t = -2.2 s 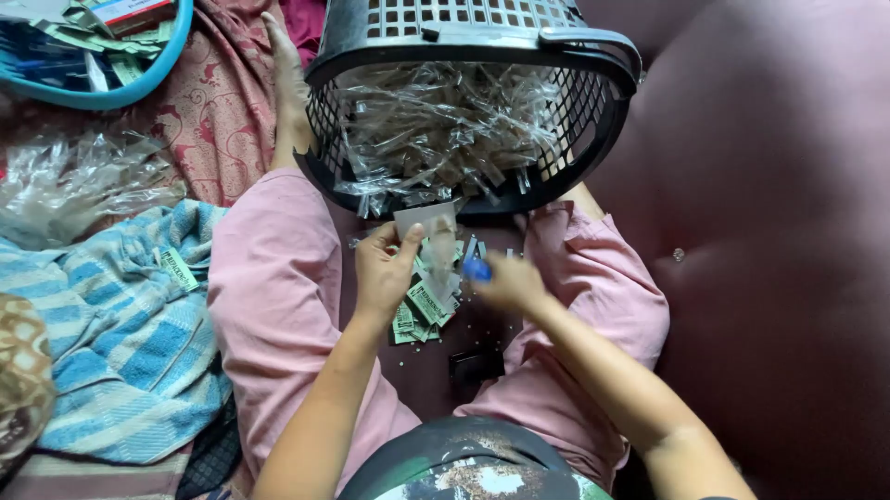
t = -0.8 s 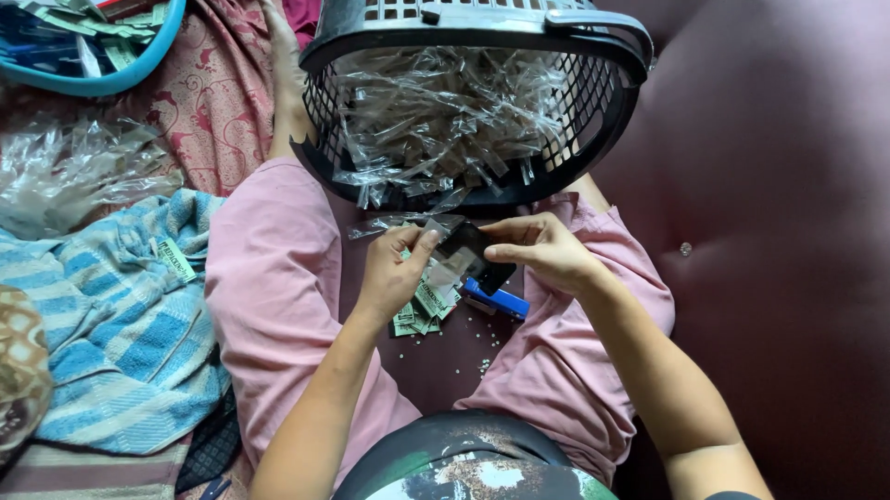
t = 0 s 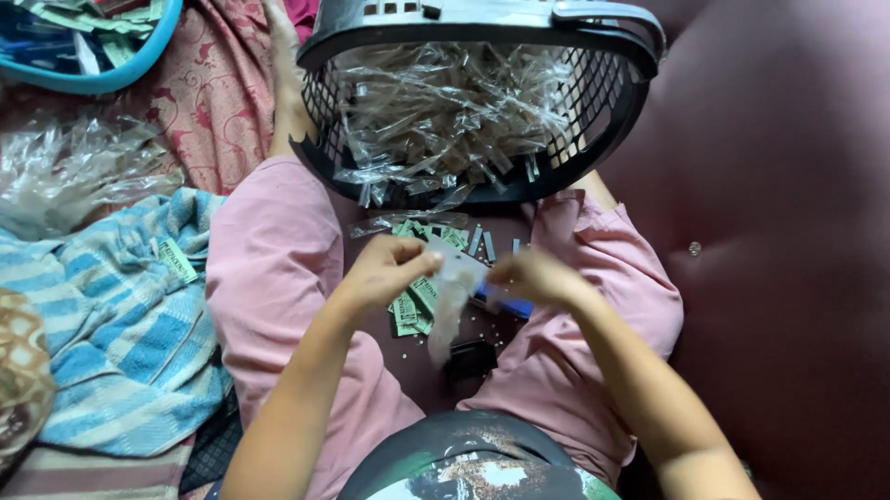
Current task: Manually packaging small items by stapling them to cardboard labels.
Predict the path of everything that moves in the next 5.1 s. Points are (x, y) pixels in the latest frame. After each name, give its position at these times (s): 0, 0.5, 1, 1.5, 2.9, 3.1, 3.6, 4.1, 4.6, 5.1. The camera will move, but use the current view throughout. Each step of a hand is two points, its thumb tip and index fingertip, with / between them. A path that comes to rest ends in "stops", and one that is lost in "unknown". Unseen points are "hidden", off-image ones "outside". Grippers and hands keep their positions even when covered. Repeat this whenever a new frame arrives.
cardboard label with stapled packets: (452, 282) (433, 320) stops
bunch of small clear packets: hidden (466, 166) (500, 130) (460, 210) (480, 228) (484, 234) (458, 213) (455, 216) (480, 255) (477, 279)
left hand: (437, 259)/(432, 276) (408, 173)/(407, 163) (400, 134)/(396, 133) (442, 177)/(448, 178) (491, 222)/(486, 179) (477, 216)/(459, 165) (460, 199)/(463, 200) (459, 206)/(459, 201) (488, 236)/(486, 231) (488, 254)/(493, 253)
right hand: (488, 293)/(482, 282) (468, 158)/(486, 156) (521, 118)/(518, 119) (482, 245)/(484, 237) (470, 193)/(480, 178) (486, 186)/(476, 188) (463, 168)/(466, 171) (504, 139)/(517, 144) (523, 104)/(453, 147) (520, 129)/(516, 126)

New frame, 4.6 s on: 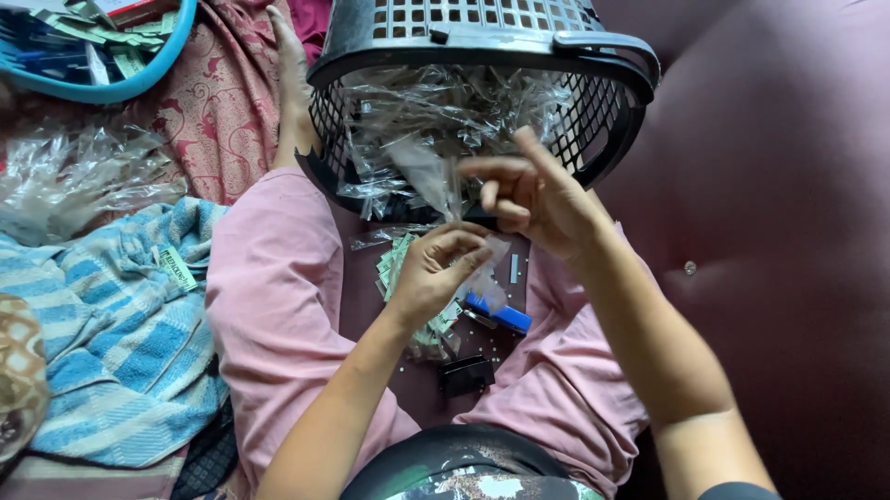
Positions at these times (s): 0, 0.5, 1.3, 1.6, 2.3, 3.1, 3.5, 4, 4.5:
bunch of small clear packets: (483, 272) (479, 297) (465, 263) (466, 262) (482, 282) (460, 257) (445, 245) (427, 243) (467, 241)
left hand: (491, 254)/(489, 249) (490, 272)/(496, 271) (471, 228)/(474, 227) (466, 227)/(477, 231) (496, 275)/(495, 274) (458, 224)/(460, 220) (446, 229)/(442, 226) (424, 217)/(425, 214) (468, 211)/(468, 215)
right hand: (528, 129)/(459, 167) (524, 151)/(520, 149) (462, 227)/(476, 202) (474, 216)/(476, 216) (516, 158)/(522, 157) (453, 215)/(457, 210) (452, 183)/(460, 181) (498, 127)/(503, 128) (482, 256)/(485, 258)

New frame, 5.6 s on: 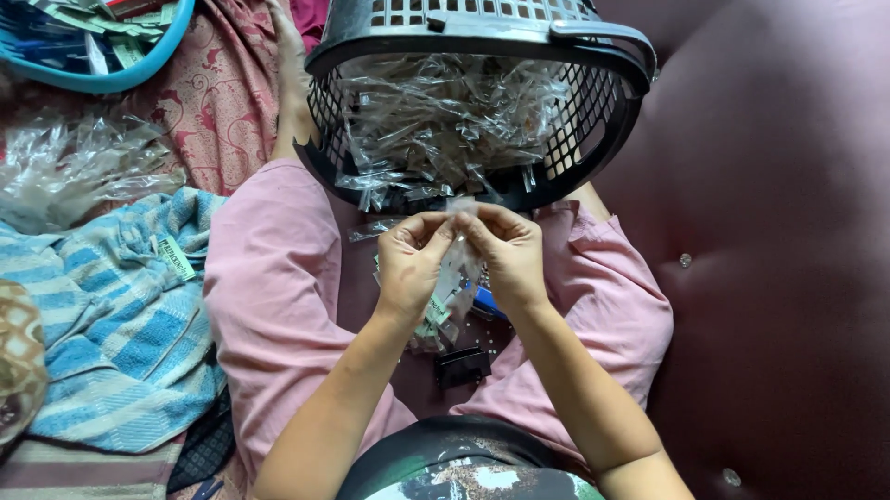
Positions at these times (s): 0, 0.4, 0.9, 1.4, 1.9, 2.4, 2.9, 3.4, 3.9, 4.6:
blue stapler: (487, 301) (487, 301) (487, 301) (487, 301) (487, 301) (487, 301) (487, 301) (487, 301) (510, 201) (478, 180)
cardboard label with stapled packets: (431, 324) (431, 324) (431, 324) (431, 272) (453, 243) (457, 236) (461, 243) (447, 237) (438, 236) (452, 225)
bunch of small clear packets: (462, 260) (456, 238) (503, 250) (485, 290) (493, 256) (465, 269) (465, 269) (446, 266) hidden hidden
left hand: (461, 218)/(463, 216) (463, 208)/(465, 208) (399, 246)/(399, 243) (438, 248)/(419, 233) (447, 224)/(447, 218) (454, 219)/(453, 217) (461, 225)/(462, 227) (436, 227)/(426, 238) (433, 231)/(423, 242) (454, 232)/(441, 252)
right hand: (457, 213)/(462, 202) (460, 204)/(466, 199) (509, 211)/(511, 211) (477, 252)/(480, 251) (481, 214)/(483, 213) (460, 216)/(510, 167) (458, 228)/(467, 222) (469, 234)/(486, 226) (500, 220)/(498, 205) (467, 151)/(459, 178)

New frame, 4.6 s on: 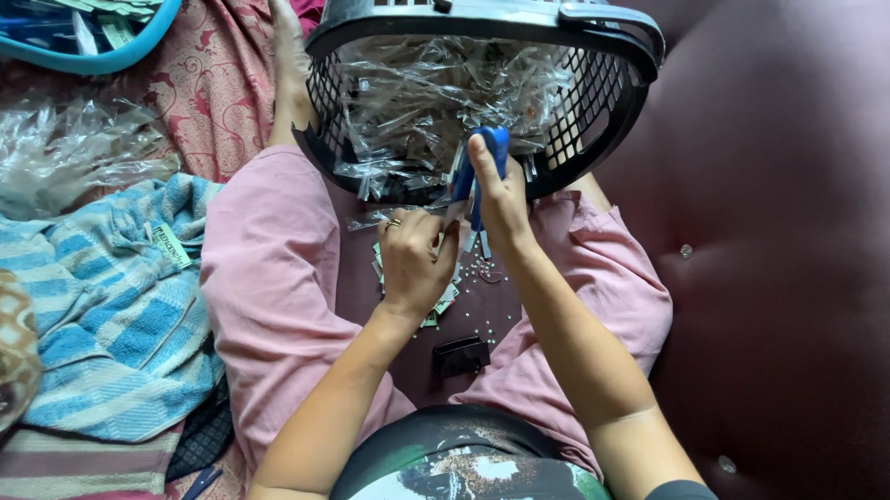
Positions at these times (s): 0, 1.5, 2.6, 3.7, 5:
blue stapler: (481, 169) (490, 304) stops
cardboard label with stapled packets: (453, 215) (430, 212) (451, 287) stops
bunch of long clear packets: hidden hidden (441, 154) (457, 260) (447, 208)
left hand: (455, 223)/(441, 243) (422, 238)/(411, 211) (485, 246)/(456, 176) (481, 286)/(468, 310) (499, 238)/(481, 233)
right hand: (469, 139)/(460, 168) (415, 107)/(411, 72) (433, 209)/(447, 213) (501, 183)/(490, 190) (489, 200)/(545, 136)

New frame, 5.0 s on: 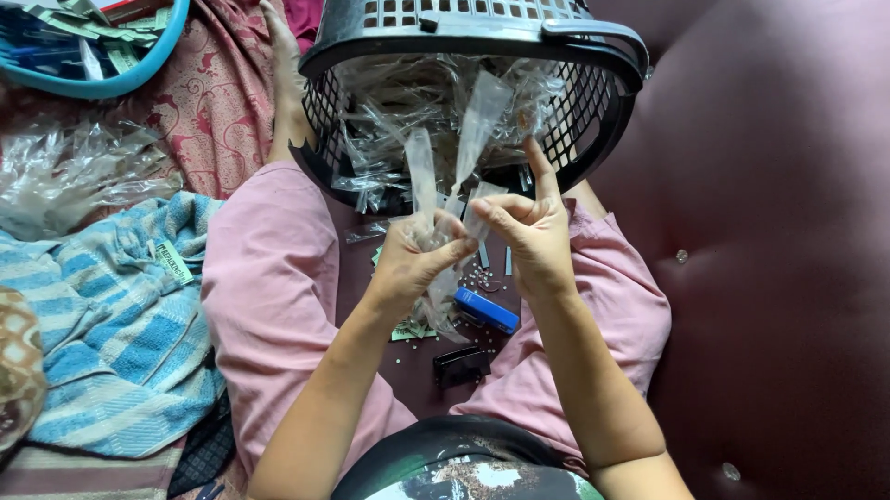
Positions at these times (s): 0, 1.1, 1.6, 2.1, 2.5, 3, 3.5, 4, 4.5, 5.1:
bunch of long clear packets: (439, 215) (438, 216) (415, 225) (432, 228) (434, 232) (450, 240) (439, 237) (438, 240) (446, 244) (451, 246)
left hand: (490, 243)/(473, 239) (476, 225)/(471, 223) (446, 220)/(441, 220) (467, 216)/(463, 217) (478, 218)/(468, 217) (494, 255)/(488, 252) (447, 207)/(446, 207) (461, 216)/(457, 219) (436, 228)/(438, 223) (453, 217)/(461, 223)
right hand: (480, 206)/(533, 143) (532, 197)/(519, 148) (554, 203)/(561, 187) (447, 213)/(446, 202) (465, 215)/(460, 204) (455, 208)/(456, 195) (459, 215)/(472, 185) (457, 209)/(459, 201) (510, 211)/(531, 207) (453, 216)/(457, 208)

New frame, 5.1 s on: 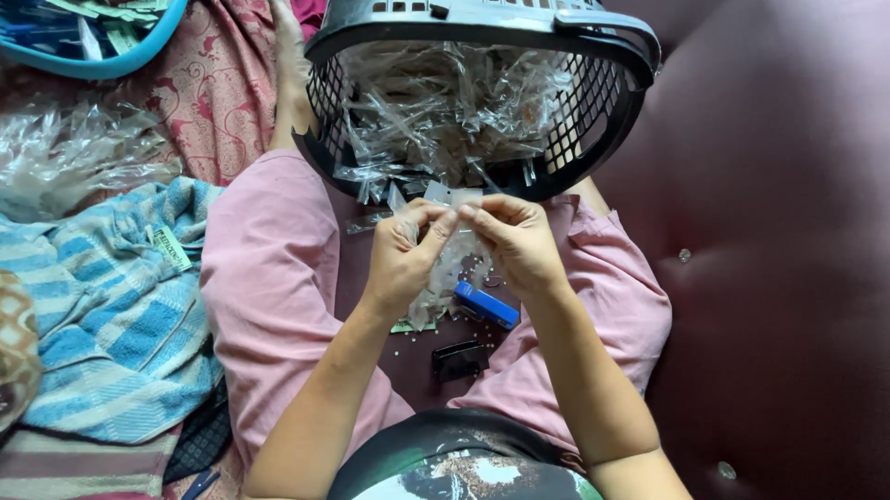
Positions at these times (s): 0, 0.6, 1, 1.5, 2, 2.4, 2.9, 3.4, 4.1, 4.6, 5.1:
blue stapler: (487, 304) (487, 304) (487, 304) (487, 304) (487, 304) (487, 304) (487, 304) (487, 304) (474, 293) (515, 182) (503, 193)
cardboard label with stapled packets: (437, 278) (437, 278) (437, 278) (437, 278) (450, 225) (457, 231) (466, 244) (470, 235) (426, 269) (448, 268) (453, 243)
bunch of long clear packets: (456, 239) (557, 197) (549, 203) (552, 214) (522, 253) (474, 266) (477, 266) (466, 268) (439, 270) hidden hidden
left hand: (459, 209)/(467, 215) (457, 126)/(410, 83) (512, 264)/(516, 226) (402, 216)/(401, 211) (441, 206)/(419, 192) (441, 227)/(431, 215) (436, 219)/(430, 213) (446, 225)/(444, 218) (419, 223)/(412, 231) (451, 233)/(445, 241) (466, 233)/(461, 240)
right hand: (459, 208)/(463, 201) (613, 145)/(579, 154) (594, 130)/(584, 120) (567, 171)/(569, 169) (527, 209)/(529, 207) (455, 223)/(460, 222) (459, 213)/(470, 192) (455, 221)/(501, 186) (460, 317)/(483, 284) (496, 183)/(508, 167) (533, 161)/(489, 189)

